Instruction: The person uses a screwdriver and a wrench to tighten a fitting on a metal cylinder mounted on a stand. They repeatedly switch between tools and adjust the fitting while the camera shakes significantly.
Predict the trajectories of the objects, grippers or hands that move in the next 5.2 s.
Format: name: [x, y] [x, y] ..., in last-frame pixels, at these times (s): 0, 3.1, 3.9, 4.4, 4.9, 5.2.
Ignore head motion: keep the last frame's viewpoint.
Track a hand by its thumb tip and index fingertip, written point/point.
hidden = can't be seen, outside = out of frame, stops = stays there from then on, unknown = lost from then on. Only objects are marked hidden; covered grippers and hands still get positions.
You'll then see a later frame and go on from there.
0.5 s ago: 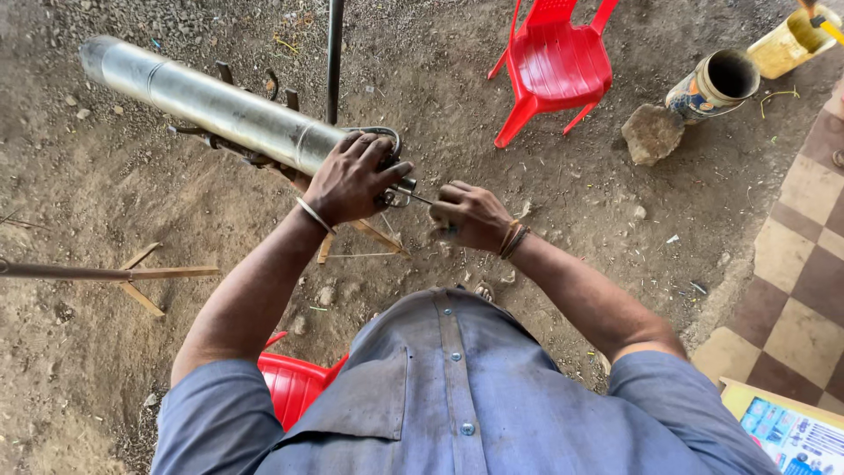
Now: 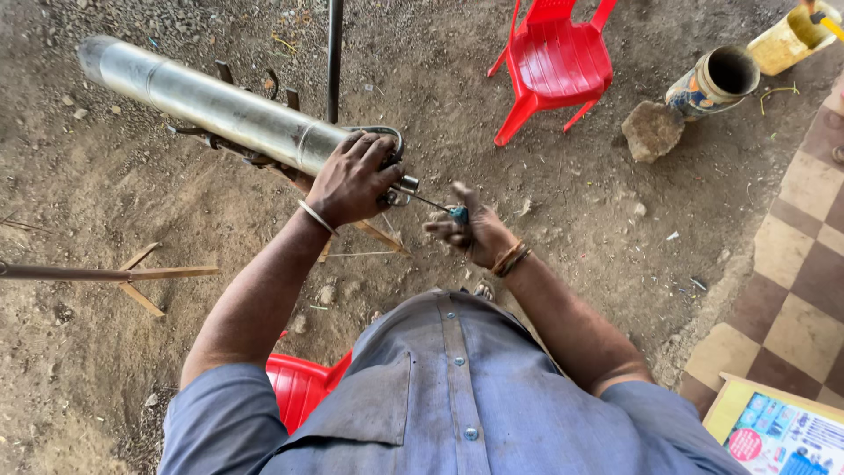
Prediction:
long steel cylinder (pump motor): [237, 115] hidden [249, 119] [259, 114] [294, 111] [295, 113]
green-handled screwdriver: hidden hidden [502, 167] [465, 169] [451, 172] [448, 173]
right hand: [458, 185]/[445, 202] outside [532, 151]/[534, 143] [480, 144]/[477, 143] [468, 149]/[464, 150] [463, 151]/[459, 152]

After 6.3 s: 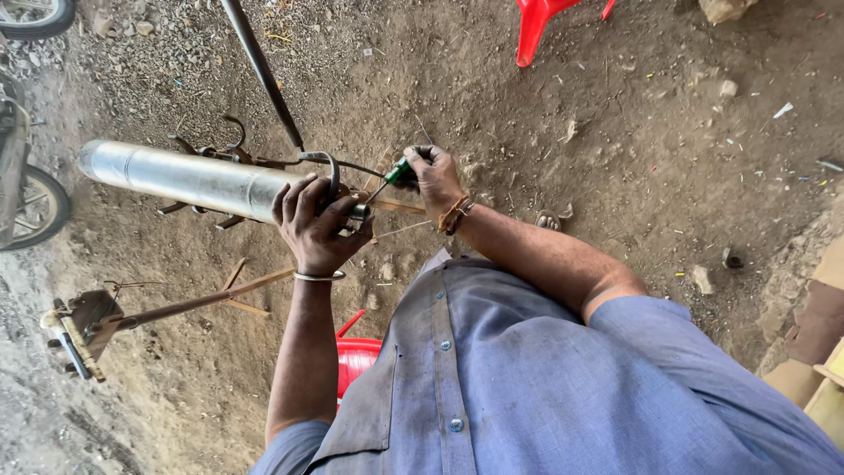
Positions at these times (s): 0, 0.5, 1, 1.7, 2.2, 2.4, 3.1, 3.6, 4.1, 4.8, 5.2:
long steel cylinder (pump motor): [218, 185] [227, 182] [202, 184] [174, 186] [176, 186] [176, 186] [173, 186] [178, 184] stops
green-handled screwdriver: [394, 174] [382, 179] [374, 190] [393, 222] [375, 247] [368, 249] [400, 178] [377, 246] [361, 182] [390, 238] [375, 243]
left hand: [366, 211]/[357, 198] [361, 212]/[350, 200] [365, 212]/[357, 194] [344, 201]/[333, 173] [346, 203]/[341, 173] [348, 205]/[341, 174] [343, 202]/[340, 175] [349, 202]/[345, 175] [351, 201]/[342, 172] [355, 203]/[357, 200] [359, 207]/[358, 201]
right hand: [404, 146]/[404, 149] [390, 151]/[392, 153] [379, 184]/[369, 168] [391, 228]/[391, 226] [372, 292]/[373, 267] [365, 285]/[358, 270] [385, 149]/[389, 156] [373, 300]/[374, 282] [357, 148]/[354, 139] [395, 235]/[381, 257] [364, 288]/[375, 282]

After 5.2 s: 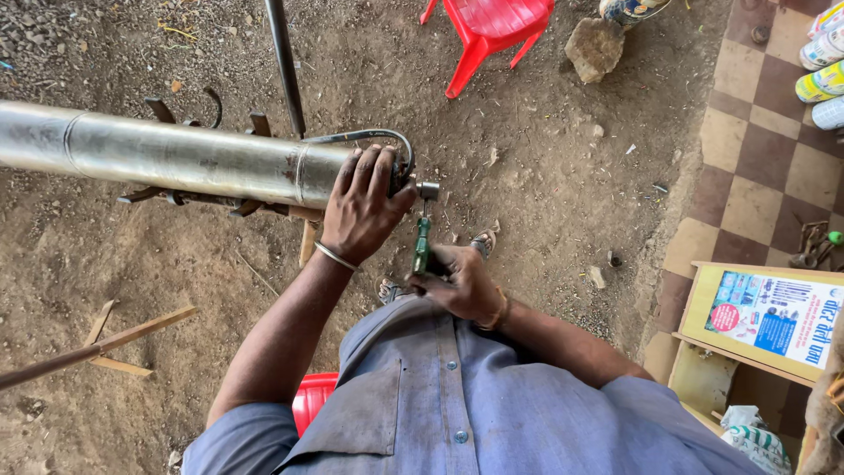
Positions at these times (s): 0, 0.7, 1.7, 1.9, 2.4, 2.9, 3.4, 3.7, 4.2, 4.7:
green-handled screwdriver: [423, 231] hidden [435, 154] [431, 174] [427, 231] [427, 232] [438, 150] [441, 204] [426, 229] [426, 249]
left hand: [404, 193]/[408, 186] [401, 191]/[409, 171] [404, 192]/[407, 182] [403, 195]/[405, 185] [404, 192]/[408, 185] [404, 195]/[406, 187] [405, 193]/[406, 187] [401, 193]/[409, 182] [404, 193]/[409, 183] [447, 194]/[386, 148]
right hand: [415, 278]/[421, 273] [409, 171]/[410, 156] [433, 123]/[426, 131] [429, 140]/[417, 165] [424, 260]/[424, 230] [407, 272]/[412, 253] [431, 97]/[433, 125] [427, 170]/[414, 179] [437, 233]/[415, 254] [415, 262]/[416, 272]

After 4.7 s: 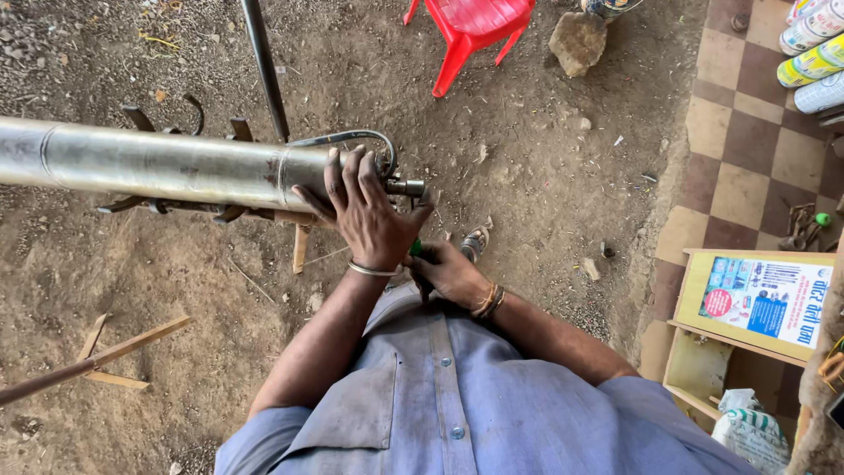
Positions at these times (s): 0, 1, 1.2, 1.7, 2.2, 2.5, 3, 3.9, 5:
long steel cylinder (pump motor): [169, 166] [164, 163] [166, 164] [173, 163] [183, 163] [199, 153] [195, 155] [161, 163] [163, 164]
green-handled screwdriver: [415, 247] [410, 255] [410, 254] [406, 251] [401, 256] [399, 256] [401, 244] [415, 154] [411, 211]
left hand: [432, 190]/[368, 146] [427, 194]/[370, 151] [425, 193]/[372, 155] [426, 194]/[370, 151] [423, 200]/[360, 157] [416, 200]/[363, 166] [417, 205]/[376, 153] [387, 202]/[386, 187] [388, 201]/[387, 184]
right hand: [405, 259]/[406, 270] [399, 272]/[401, 278] [401, 271]/[403, 276] [399, 264]/[400, 269] [389, 271]/[385, 267] [388, 268]/[385, 263] [394, 281]/[407, 234] [399, 157]/[404, 127] [402, 222]/[418, 230]

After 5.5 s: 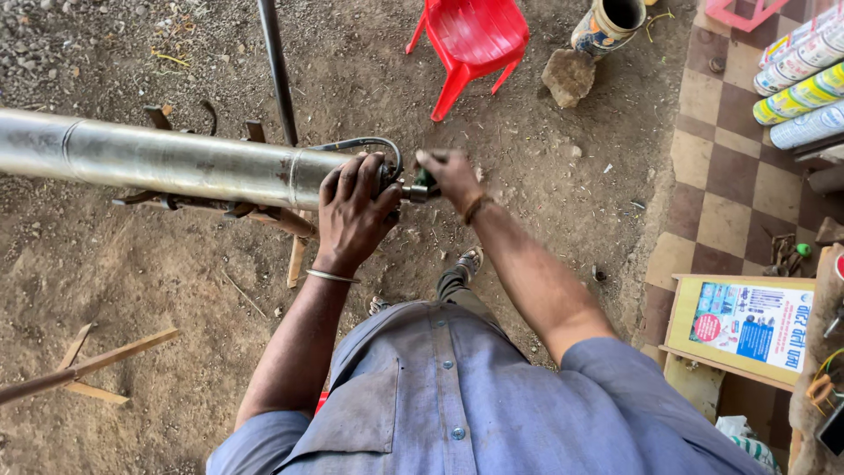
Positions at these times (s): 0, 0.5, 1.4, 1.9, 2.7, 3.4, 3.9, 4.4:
long steel cylinder (pump motor): [182, 162] [178, 165] [178, 166] [175, 169] [180, 167] [181, 166] [212, 165] [219, 156]
green-handled screwdriver: [425, 177] [412, 228] [406, 239] [407, 231] [414, 163] [408, 156] [403, 160] [401, 158]
left hand: [394, 208]/[395, 192] [394, 215]/[399, 180] [358, 217]/[359, 168] [361, 224]/[370, 181] [360, 219]/[365, 168] [360, 226]/[371, 172] [385, 215]/[346, 157] [381, 210]/[336, 171]
right hand: [416, 154]/[414, 167] [434, 217]/[407, 226] [401, 260]/[414, 214] [394, 272]/[392, 242] [405, 148]/[410, 149] [399, 122]/[400, 129] [390, 127]/[393, 139] [385, 129]/[389, 144]

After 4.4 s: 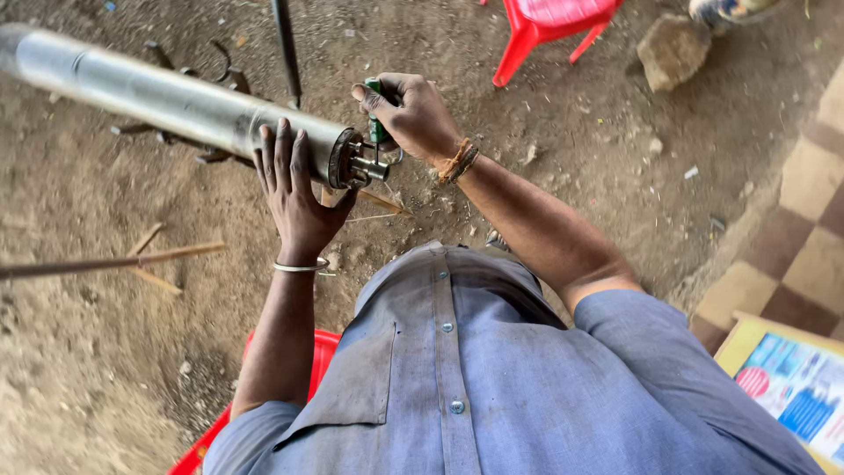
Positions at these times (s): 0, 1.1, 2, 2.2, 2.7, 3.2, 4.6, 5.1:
long steel cylinder (pump motor): [178, 103] [220, 114] [206, 107] [204, 110] [207, 116] [194, 112] hidden hidden
green-handled screwdriver: [376, 128] [387, 111] [399, 113] [402, 113] [382, 124] [395, 118] hidden hidden
left hand: [356, 180]/[300, 132] [388, 154]/[283, 148] [396, 156]/[294, 151] [400, 160]/[292, 153] [398, 163]/[292, 155] [403, 168]/[293, 158] unknown
right hand: [358, 95]/[367, 111] [374, 71]/[367, 72] [391, 81]/[387, 69] [397, 87]/[391, 67] [377, 115]/[362, 84] [383, 94]/[379, 58] outside outside

